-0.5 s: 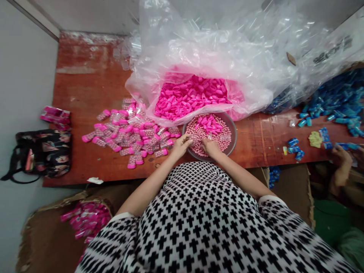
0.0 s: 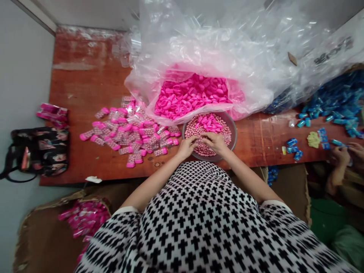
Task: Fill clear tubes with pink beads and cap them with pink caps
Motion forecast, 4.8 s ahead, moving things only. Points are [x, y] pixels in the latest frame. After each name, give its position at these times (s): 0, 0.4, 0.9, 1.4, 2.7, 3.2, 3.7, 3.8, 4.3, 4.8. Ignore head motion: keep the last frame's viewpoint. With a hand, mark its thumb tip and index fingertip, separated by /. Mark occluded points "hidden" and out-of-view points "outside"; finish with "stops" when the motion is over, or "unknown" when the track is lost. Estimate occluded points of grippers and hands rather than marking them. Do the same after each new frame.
clear plastic tube: [196, 140] [192, 137] [194, 137] [200, 137] [197, 140] [196, 139] [195, 139] [195, 138] [194, 139] [143, 125]
pink cap: hidden hidden [219, 126] [207, 134] [202, 135] [200, 135] [199, 134] [199, 133] [197, 134] [146, 119]
left hand: [197, 145]/[201, 138] [196, 140]/[198, 135] [199, 138]/[199, 133] [204, 139]/[206, 136] [200, 140]/[202, 138] [200, 139]/[202, 137] [199, 139]/[199, 140] [200, 139]/[199, 140] [198, 139]/[199, 140] [152, 125]/[149, 119]
right hand: [202, 140]/[200, 136] [207, 149]/[205, 148] [219, 131]/[218, 129] [208, 138]/[205, 132] [199, 147]/[202, 129] [196, 144]/[201, 130] [196, 146]/[198, 126] [197, 146]/[198, 127] [194, 146]/[196, 130] [214, 147]/[214, 142]

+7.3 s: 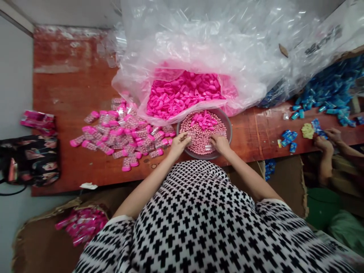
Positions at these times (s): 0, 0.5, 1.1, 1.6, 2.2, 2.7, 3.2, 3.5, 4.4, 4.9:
clear plastic tube: [187, 138] [186, 137] [195, 134] [194, 135] [195, 135] [195, 136] [193, 134] [195, 137] [146, 127] hidden
pink cap: hidden [208, 130] [203, 135] [202, 135] [201, 134] [200, 136] [199, 133] [201, 136] [156, 130] hidden
left hand: [192, 138]/[191, 134] [192, 136]/[191, 133] [199, 133]/[198, 131] [199, 133]/[199, 131] [198, 136]/[200, 133] [199, 139]/[201, 135] [197, 136]/[197, 131] [198, 138]/[201, 135] [152, 129]/[149, 121] [193, 140]/[196, 138]
right hand: [211, 140]/[210, 138] [209, 132]/[210, 132] [204, 139]/[202, 134] [204, 138]/[202, 133] [202, 137]/[199, 131] [200, 138]/[198, 135] [211, 131]/[207, 129] [201, 136]/[197, 136] [206, 90]/[205, 89] [210, 146]/[210, 143]

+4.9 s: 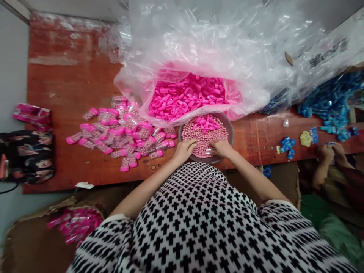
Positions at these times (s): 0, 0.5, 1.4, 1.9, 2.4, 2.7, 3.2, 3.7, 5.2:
clear plastic tube: [210, 150] [208, 145] [190, 142] [199, 143] [193, 143] [198, 144] [197, 145] [199, 142] [203, 140]
pink cap: hidden hidden hidden hidden hidden hidden hidden [223, 127] [207, 136]
left hand: [196, 144]/[199, 141] [205, 147]/[206, 142] [193, 143]/[193, 136] [201, 142]/[203, 137] [195, 146]/[197, 140] [197, 147]/[201, 141] [200, 145]/[200, 140] [202, 143]/[203, 138] [205, 142]/[207, 137]
right hand: [212, 150]/[212, 147] [207, 148]/[208, 145] [199, 144]/[199, 140] [204, 144]/[201, 138] [204, 146]/[202, 147] [203, 142]/[201, 138] [209, 150]/[207, 147] [224, 128]/[222, 128] [210, 140]/[207, 136]

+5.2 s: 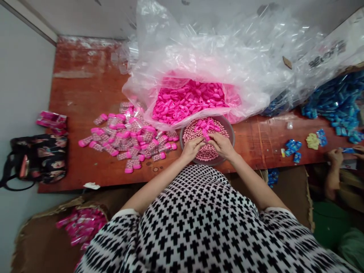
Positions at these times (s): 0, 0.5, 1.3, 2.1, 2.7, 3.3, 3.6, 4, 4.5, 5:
clear plastic tube: [201, 141] [199, 144] [197, 141] [151, 136] hidden hidden hidden hidden hidden hidden
pink cap: [206, 138] [204, 142] [200, 136] [154, 130] hidden hidden hidden hidden hidden hidden
clear plastic tube: hidden hidden hidden [221, 140] [208, 141] [189, 138] [192, 142] [198, 141] [192, 143] [198, 143]
left hand: [205, 143]/[207, 139] [203, 145]/[202, 150] [200, 140]/[202, 138] [161, 134]/[154, 126] [207, 142]/[208, 138] [191, 140]/[192, 138] [194, 144]/[194, 138] [198, 143]/[201, 139] [196, 146]/[197, 141] [199, 147]/[203, 141]
right hand: [209, 141]/[206, 137] [207, 146]/[204, 142] [197, 146]/[200, 131] [223, 138]/[221, 137] [208, 146]/[209, 142] [205, 141]/[202, 142] [199, 144]/[199, 142] [203, 145]/[201, 139] [207, 148]/[206, 149] [205, 143]/[203, 139]

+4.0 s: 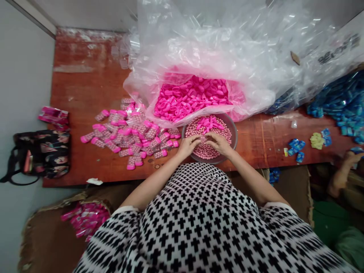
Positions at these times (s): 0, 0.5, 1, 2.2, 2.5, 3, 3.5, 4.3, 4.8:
clear plastic tube: [200, 139] [194, 141] [201, 141] [191, 133] [192, 131] [193, 136] [190, 139] [187, 143] [147, 131]
pink cap: hidden hidden hidden [205, 99] [204, 108] [199, 133] [195, 135] [190, 139] [146, 123]
left hand: [201, 141]/[203, 137] [198, 143]/[199, 139] [201, 145]/[205, 139] [193, 135]/[194, 130] [193, 131]/[195, 127] [198, 138]/[200, 140] [199, 142]/[198, 145] [193, 141]/[192, 142] [155, 129]/[149, 124]
right hand: [205, 143]/[203, 137] [208, 146]/[207, 147] [207, 141]/[205, 136] [205, 96]/[207, 96] [204, 112]/[202, 109] [202, 138]/[202, 137] [198, 145]/[191, 135] [189, 150]/[191, 134] [207, 130]/[207, 124]

